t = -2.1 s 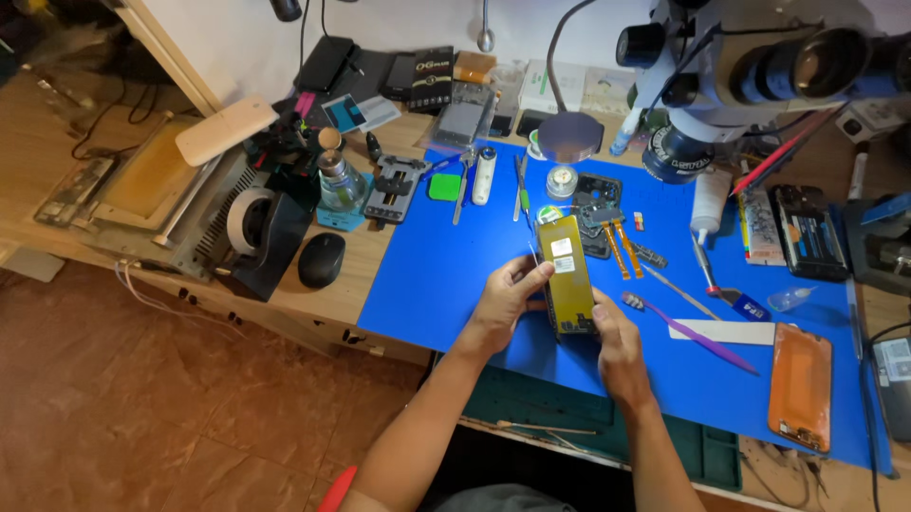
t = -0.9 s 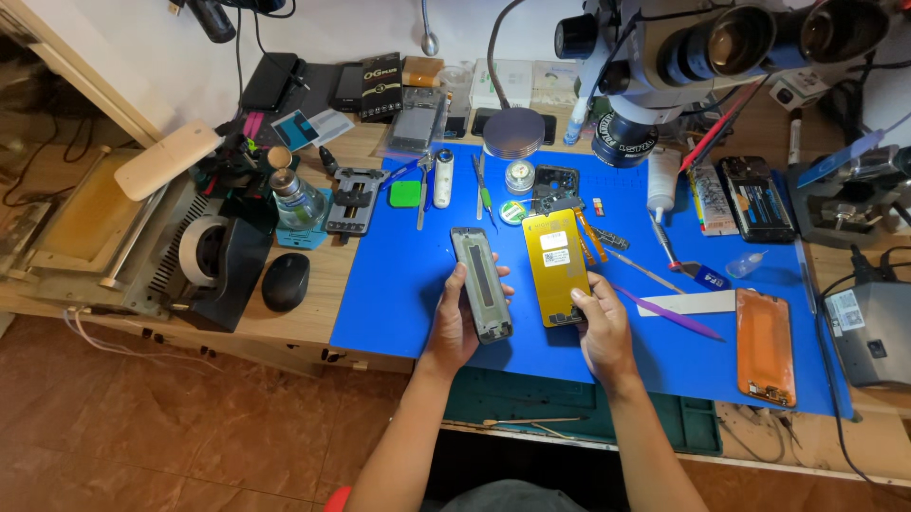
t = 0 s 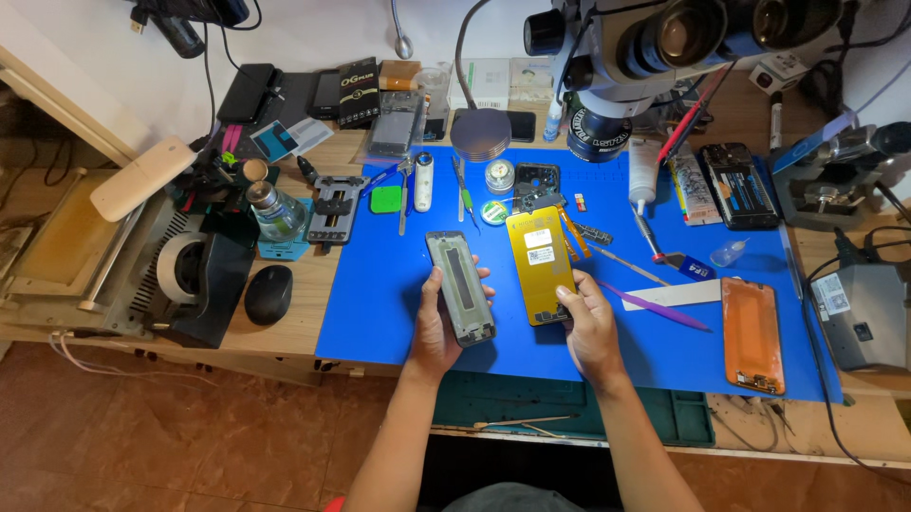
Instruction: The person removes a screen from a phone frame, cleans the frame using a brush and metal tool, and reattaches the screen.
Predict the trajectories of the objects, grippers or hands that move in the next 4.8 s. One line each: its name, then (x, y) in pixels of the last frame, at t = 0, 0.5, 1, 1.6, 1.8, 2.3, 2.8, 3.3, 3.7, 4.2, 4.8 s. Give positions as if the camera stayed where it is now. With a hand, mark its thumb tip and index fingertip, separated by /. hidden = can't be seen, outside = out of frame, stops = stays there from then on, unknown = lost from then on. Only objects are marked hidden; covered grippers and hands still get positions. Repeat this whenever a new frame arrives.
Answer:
yellow-backed phone screen: (541, 266) (556, 261) (557, 260) (565, 257) (565, 256) (567, 257) (584, 278) (573, 256) (588, 258) (604, 242) (555, 253)
gray phone frame: (460, 289) (462, 285) (465, 285) (481, 274) (487, 279) (477, 302) stops
black OG Plus package: (359, 91) (359, 91) (359, 91) (359, 91) (359, 91) (359, 91) (356, 89) (379, 122) (438, 250) (471, 282) (488, 281)
left hand: (433, 266)/(475, 258) (434, 264)/(478, 256) (445, 265)/(475, 258) (506, 290)/(463, 256) (512, 292)/(471, 263) (493, 251)/(449, 213) (392, 105)/(339, 99) (402, 176)/(343, 116) (435, 287)/(417, 221) (477, 314)/(473, 239) (506, 312)/(477, 241)
right hand: (566, 289)/(557, 273) (576, 287)/(567, 271) (573, 285)/(568, 267) (578, 282)/(578, 266) (579, 280)/(579, 265) (582, 279)/(582, 266) (593, 306)/(597, 293) (585, 279)/(583, 265) (584, 287)/(592, 270) (597, 260)/(615, 232) (570, 270)/(554, 273)

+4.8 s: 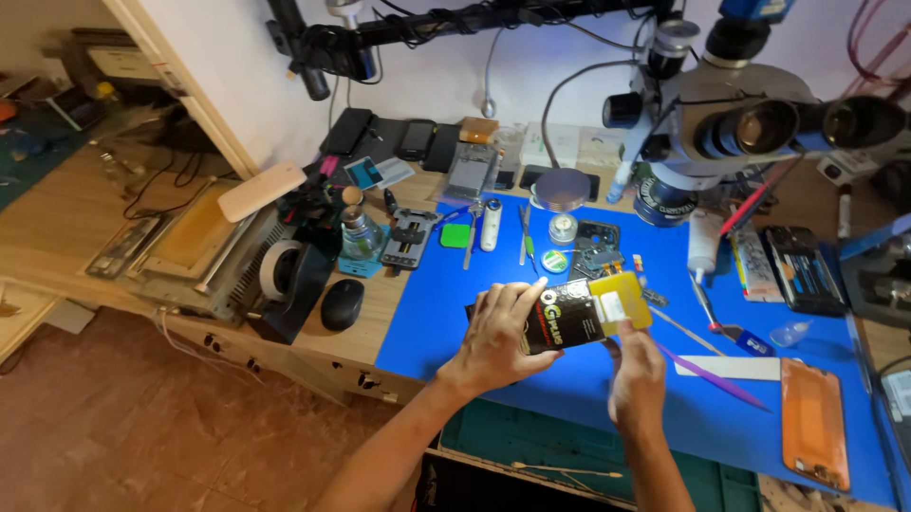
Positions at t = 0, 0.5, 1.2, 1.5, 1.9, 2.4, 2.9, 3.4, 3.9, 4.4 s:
black OG Plus package: (548, 320) (525, 293) (465, 166) (473, 162) (473, 163) (459, 177) stops
left hand: (561, 352)/(542, 283) (544, 320)/(514, 257) (482, 177)/(447, 169) (493, 169)/(454, 155) (488, 162)/(466, 154) (485, 298)/(481, 290) (481, 295)/(481, 292) (480, 298)/(483, 295) stops
right hand: (625, 324)/(609, 324) (619, 321)/(619, 296) (607, 335)/(591, 355) (608, 341)/(592, 357) (607, 333)/(592, 353) (605, 335)/(587, 349) (591, 262)/(584, 258) (606, 270)/(599, 264) (605, 272)/(599, 267) (618, 261)/(608, 248)

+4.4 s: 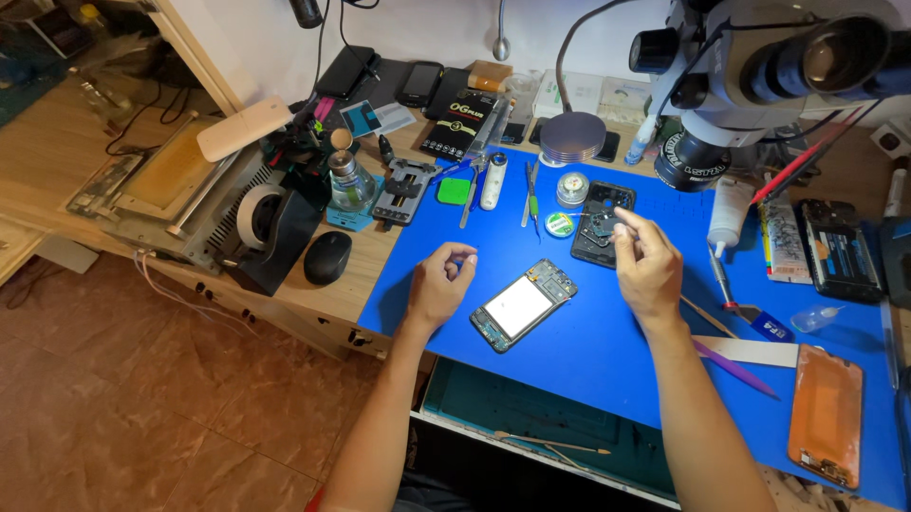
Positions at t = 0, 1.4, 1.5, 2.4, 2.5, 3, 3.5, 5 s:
gray phone frame: (522, 304) (522, 304) (522, 304) (522, 304) (522, 304) (522, 304) (520, 283) (537, 211)
left hand: (471, 262)/(473, 258) (473, 263)/(473, 255) (467, 259)/(468, 250) (534, 291)/(545, 295) (569, 353)/(574, 357) (582, 364)/(564, 358) (537, 307)/(500, 269) (524, 205)/(528, 196)
right hand: (624, 225)/(613, 209) (635, 227)/(631, 205) (632, 229)/(627, 207) (632, 227)/(624, 210) (632, 229)/(624, 212) (632, 228)/(620, 215) (634, 228)/(623, 214) (548, 231)/(543, 216)

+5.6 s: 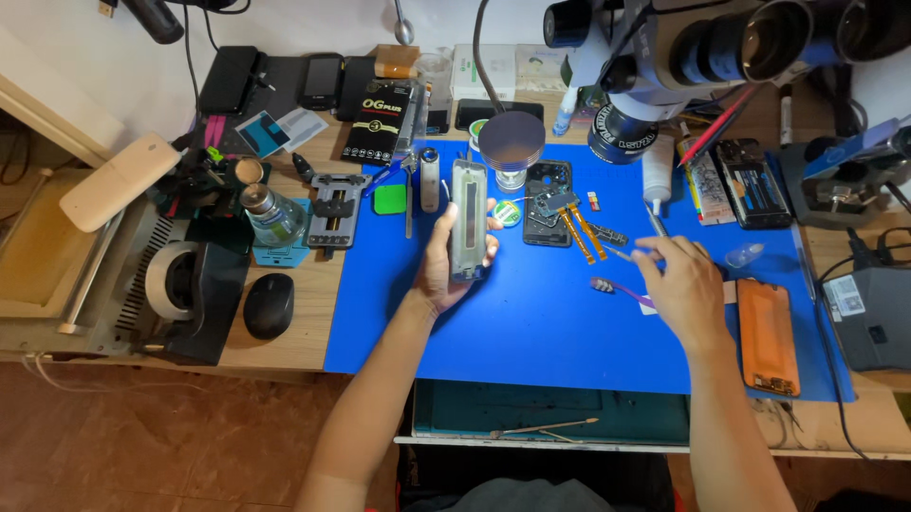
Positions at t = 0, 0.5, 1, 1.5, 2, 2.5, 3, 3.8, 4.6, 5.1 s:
gray phone frame: (468, 220) (474, 230) (485, 238) (499, 241) (499, 242) (504, 244) (508, 247) stops
thin metal scraper tool: (631, 260) (635, 264) (602, 217) (570, 253) (584, 243) (588, 236) (593, 236) (594, 240) stops
left hand: (452, 203)/(494, 201) (444, 203)/(502, 214) (509, 240)/(515, 235) (525, 249)/(527, 245) (520, 250)/(524, 248) (524, 254)/(528, 252) (527, 257)/(532, 255) (524, 261)/(530, 261) stops
right hand: (637, 253)/(638, 251) (641, 249)/(633, 232) (554, 219)/(560, 214) (540, 216)/(537, 220) (546, 218)/(544, 202) (548, 207)/(546, 197) (550, 204)/(547, 195) (555, 209)/(548, 207) stops

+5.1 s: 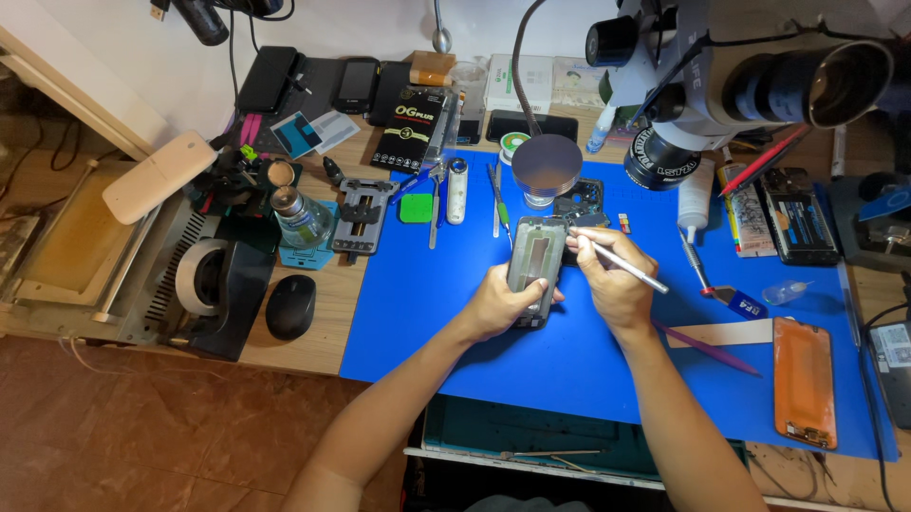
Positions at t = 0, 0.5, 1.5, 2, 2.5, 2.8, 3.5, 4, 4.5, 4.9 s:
thin metal scraper tool: (622, 263) (616, 269) (616, 274) (628, 268) (625, 267) (624, 266) (620, 284) (625, 286) (632, 265) (626, 264)
right hand: (583, 235)/(578, 232) (576, 245)/(573, 240) (577, 244)/(573, 242) (587, 242)/(584, 240) (588, 244)/(584, 241) (584, 245)/(580, 242) (572, 269)/(570, 267) (575, 269)/(571, 266) (585, 245)/(585, 234) (583, 239)/(582, 233)

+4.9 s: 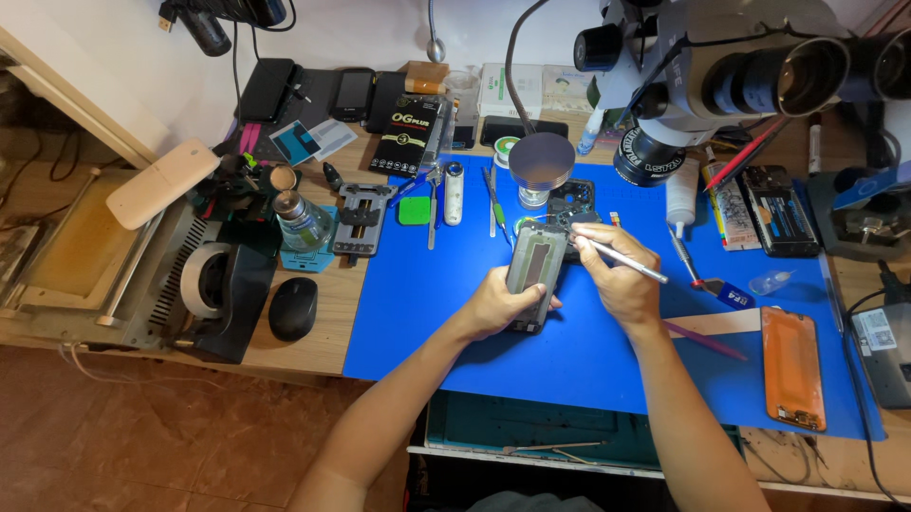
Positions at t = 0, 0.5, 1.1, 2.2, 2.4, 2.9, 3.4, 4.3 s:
gray phone frame: (534, 276) (532, 276) (534, 278) (535, 276) (535, 276) (520, 266) (515, 327) (497, 355)
thin metal scraper tool: (621, 257) (622, 257) (621, 262) (622, 262) (616, 276) (622, 305) (668, 301) (668, 301)
purple toothbrush: (690, 334) (690, 334) (690, 334) (690, 334) (690, 334) (690, 334) (674, 332) (576, 334)
left hand: (548, 288)/(554, 288) (546, 290)/(553, 289) (547, 289)/(554, 291) (549, 290)/(554, 292) (549, 289)/(554, 291) (540, 273)/(544, 272) (530, 340)/(541, 336) (512, 372)/(522, 370)
right hand: (579, 234)/(578, 228) (580, 236)/(578, 233) (582, 238)/(582, 238) (584, 238)/(583, 241) (576, 256)/(577, 258) (624, 317)/(633, 309) (669, 341)/(678, 328) (588, 331)/(591, 338)

